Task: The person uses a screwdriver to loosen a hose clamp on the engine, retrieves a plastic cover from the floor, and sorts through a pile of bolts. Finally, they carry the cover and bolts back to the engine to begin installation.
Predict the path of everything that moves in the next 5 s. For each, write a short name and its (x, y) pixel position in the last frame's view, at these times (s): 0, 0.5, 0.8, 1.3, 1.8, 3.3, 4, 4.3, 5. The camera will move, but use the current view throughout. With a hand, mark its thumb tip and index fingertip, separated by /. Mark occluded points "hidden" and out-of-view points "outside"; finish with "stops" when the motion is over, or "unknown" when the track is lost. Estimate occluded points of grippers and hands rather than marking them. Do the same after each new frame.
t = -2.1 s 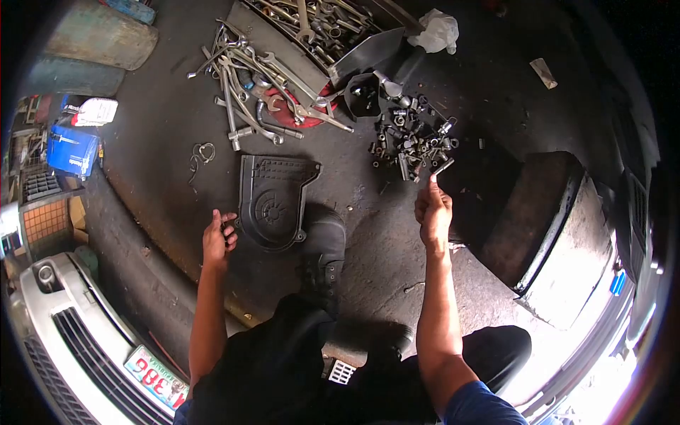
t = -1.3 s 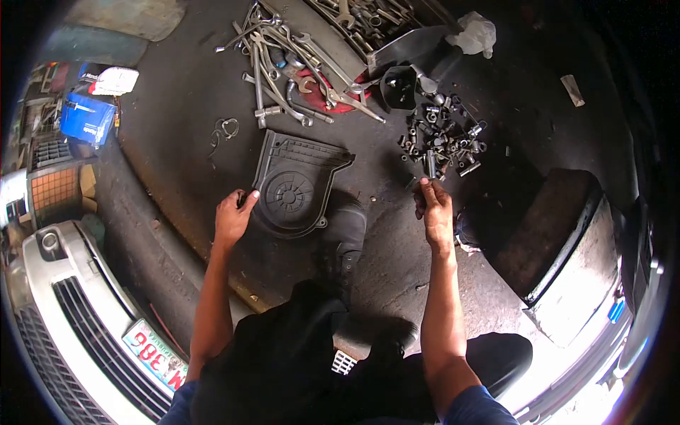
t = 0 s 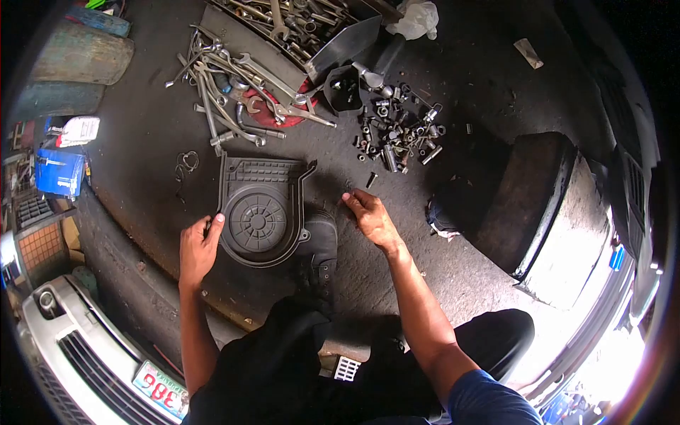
black plastic timing cover: (261, 208) (262, 209) (262, 210) (270, 207) (267, 201) (307, 232) (305, 227) (278, 208) (272, 206)
handful of bolts: (207, 227) (208, 227) (207, 229) (215, 230) (213, 225) hidden hidden (232, 261) (217, 248)
left hand: (220, 216)/(210, 232) (219, 217)/(210, 236) (219, 217)/(209, 238) (226, 217)/(216, 232) (226, 215)/(212, 228) (305, 289)/(291, 297) (285, 275)/(273, 283) (256, 251)/(237, 251) (244, 240)/(225, 245)
right hand: (346, 195)/(346, 208) (292, 214)/(302, 207) (291, 217)/(300, 199) (322, 197)/(328, 188) (370, 147)/(367, 138) (363, 224)/(359, 223) (362, 213)/(356, 209) (396, 180)/(397, 172) (399, 171)/(399, 161)

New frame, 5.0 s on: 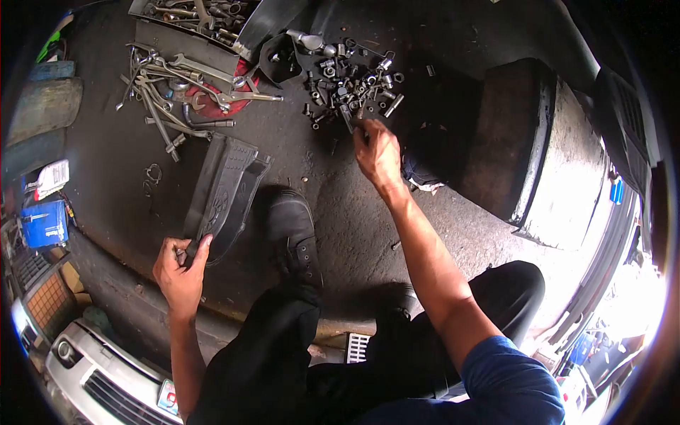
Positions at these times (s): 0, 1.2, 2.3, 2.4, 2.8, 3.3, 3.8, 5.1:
black plastic timing cover: (225, 198) (221, 194) (223, 195) (224, 194) (223, 194) (166, 205) hidden hidden
left hand: (205, 240)/(188, 249) (202, 235)/(185, 246) (201, 233)/(184, 243) (201, 233)/(183, 244) (199, 228)/(181, 239) (155, 222)/(136, 204) unknown
right hand: (357, 129)/(356, 119) (359, 113)/(363, 107) (352, 146)/(343, 141) (353, 144)/(344, 141) (333, 150)/(325, 141) (405, 247)/(399, 232) unknown

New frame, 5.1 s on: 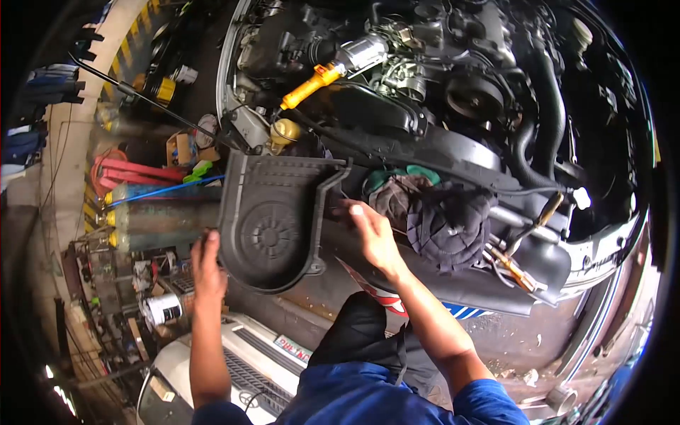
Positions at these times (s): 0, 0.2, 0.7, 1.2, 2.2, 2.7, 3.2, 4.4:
black plastic timing cover: (274, 220) (315, 226) (466, 251) (479, 238) (465, 235) (494, 219) (502, 207) (453, 179)
left hand: (209, 239)/(211, 231) (251, 246)/(252, 245) (289, 198)/(324, 205) (285, 198)/(313, 198) (338, 206)/(339, 190) (325, 90)/(310, 67) (312, 86)/(302, 75) (381, 197)/(407, 144)
right hand: (353, 210)/(344, 203) (371, 231)/(374, 209) (501, 264)/(502, 246) (519, 245)/(517, 237) (491, 247)/(492, 226) (523, 249)/(518, 232) (533, 246)/(525, 240) (504, 207)/(492, 205)

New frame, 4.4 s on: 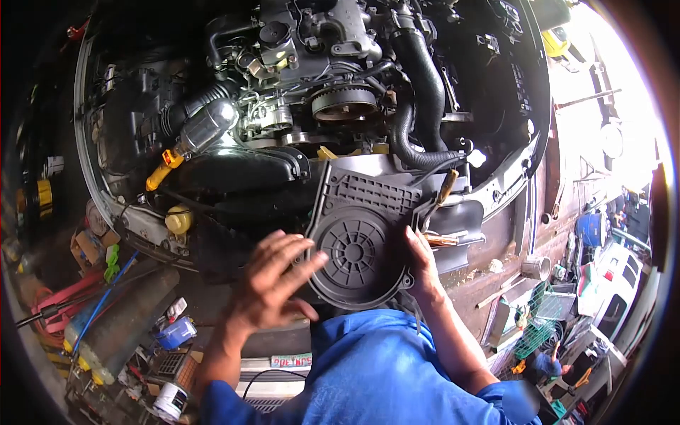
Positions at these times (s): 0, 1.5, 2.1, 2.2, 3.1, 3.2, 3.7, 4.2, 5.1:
black plastic timing cover: (359, 238) (294, 297) (239, 229) (233, 225) stops
dark gray cloth: (352, 232) (352, 232) (352, 232) (352, 232) (326, 239) (301, 248) (302, 255) (301, 230) (303, 230)
green and brown rag: (308, 236) (308, 236) (308, 236) (308, 236) (308, 236) (308, 236) (308, 236) (334, 231) (338, 237)
left hand: (317, 300)/(315, 246) (304, 347)/(297, 351) (269, 265)/(257, 272) (272, 261)/(258, 268) (347, 248)/(322, 236) (324, 260)/(299, 250) (326, 267)/(292, 256) (352, 251)/(343, 234) (350, 258)/(339, 241)
right hand: (408, 229)/(396, 221) (439, 213)/(427, 208) (463, 221)/(454, 215) (464, 222)/(456, 217) (438, 246)/(437, 234) (438, 245)/(437, 234) (426, 267)/(425, 255) (456, 247)/(458, 233) (358, 264)/(358, 261)

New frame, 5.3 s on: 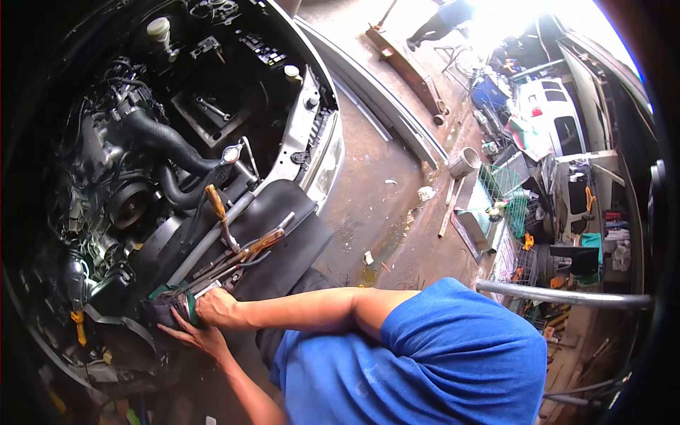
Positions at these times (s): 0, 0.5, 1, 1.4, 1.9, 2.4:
metal socket wrench: (206, 289) (196, 257) (181, 180) (154, 209) (142, 190) (136, 195)
right hand: (208, 313)/(210, 308) (214, 307)/(215, 295) (158, 228)/(159, 219) (154, 220)/(152, 216) (130, 213)/(134, 210) (134, 200)/(138, 198)

